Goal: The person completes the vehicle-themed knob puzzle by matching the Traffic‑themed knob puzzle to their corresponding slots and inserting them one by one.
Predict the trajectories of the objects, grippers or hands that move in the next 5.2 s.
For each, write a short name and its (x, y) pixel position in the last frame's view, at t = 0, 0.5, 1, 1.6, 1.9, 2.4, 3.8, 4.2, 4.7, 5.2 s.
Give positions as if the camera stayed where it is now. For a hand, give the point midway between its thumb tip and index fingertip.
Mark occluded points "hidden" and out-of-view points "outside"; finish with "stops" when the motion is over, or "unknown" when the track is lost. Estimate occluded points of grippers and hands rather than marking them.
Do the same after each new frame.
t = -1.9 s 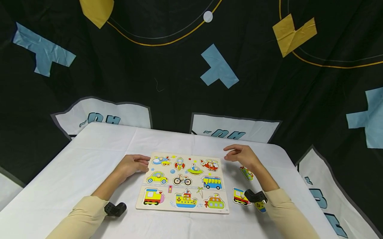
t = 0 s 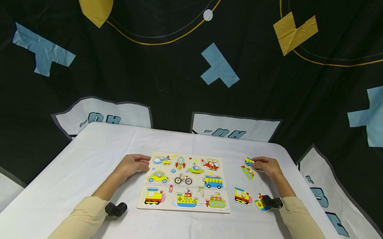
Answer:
blue bus puzzle piece: (251, 163) (250, 163) (250, 163) (250, 163) (250, 162) (247, 161) (221, 176) (216, 179) (212, 181) (212, 182)
right hand: (247, 161) (247, 162) (247, 162) (247, 162) (248, 161) (245, 159) (218, 174) (213, 177) (209, 180) (208, 181)

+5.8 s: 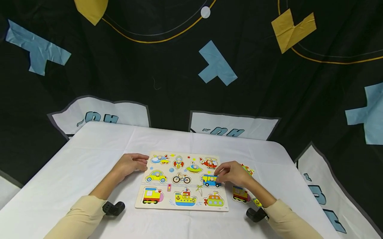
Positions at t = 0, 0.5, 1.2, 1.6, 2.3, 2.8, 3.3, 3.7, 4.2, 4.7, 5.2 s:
red and yellow train puzzle piece: (241, 194) (241, 194) (241, 194) (240, 194) (241, 194) (239, 189) (228, 178) (214, 174) (196, 174) (177, 178) (163, 189)
right hand: (211, 176) (223, 179) (233, 189) (235, 192) (236, 193) (234, 187) (223, 177) (210, 173) (191, 173) (172, 179) (160, 187)

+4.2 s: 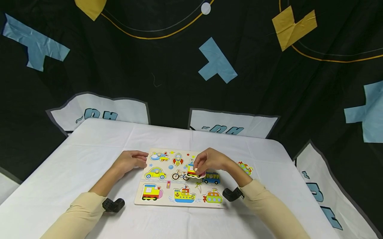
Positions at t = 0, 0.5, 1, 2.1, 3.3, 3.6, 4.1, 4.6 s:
red and yellow train puzzle piece: (196, 171) (176, 176) (162, 186) (151, 193) stops
right hand: (190, 171) (171, 176) (159, 184) (147, 192) (150, 187) (163, 181) (192, 176) (222, 177)

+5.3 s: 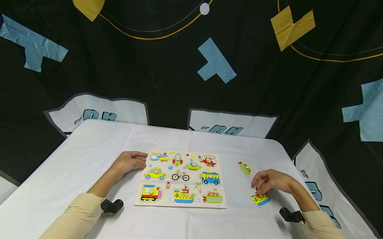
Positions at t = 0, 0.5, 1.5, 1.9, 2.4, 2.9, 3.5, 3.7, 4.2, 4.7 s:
yellow and blue ship puzzle piece: (260, 199) (261, 198) (261, 198) (258, 196) (249, 190) (237, 184) (219, 184) (213, 185) (202, 189) (193, 192)
right hand: (250, 188) (256, 194) (255, 195) (251, 191) (243, 186) (231, 180) (214, 180) (209, 182) (197, 185) (188, 188)

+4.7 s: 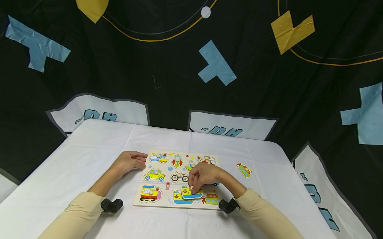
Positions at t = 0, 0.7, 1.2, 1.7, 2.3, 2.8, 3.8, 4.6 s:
yellow and blue ship puzzle piece: (192, 193) (184, 196) stops
right hand: (188, 188) (181, 193) (179, 194) (179, 194) (180, 192) (192, 177) (225, 157) (240, 162)

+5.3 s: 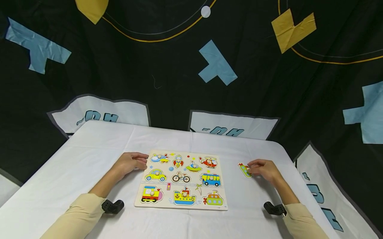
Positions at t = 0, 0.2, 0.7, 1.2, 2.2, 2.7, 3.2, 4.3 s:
green and yellow submarine puzzle piece: (245, 170) (245, 170) (245, 170) (245, 170) (240, 173) (232, 178) (223, 187) (214, 200)
right hand: (242, 167) (242, 168) (242, 169) (242, 169) (238, 170) (229, 175) (220, 184) (210, 197)

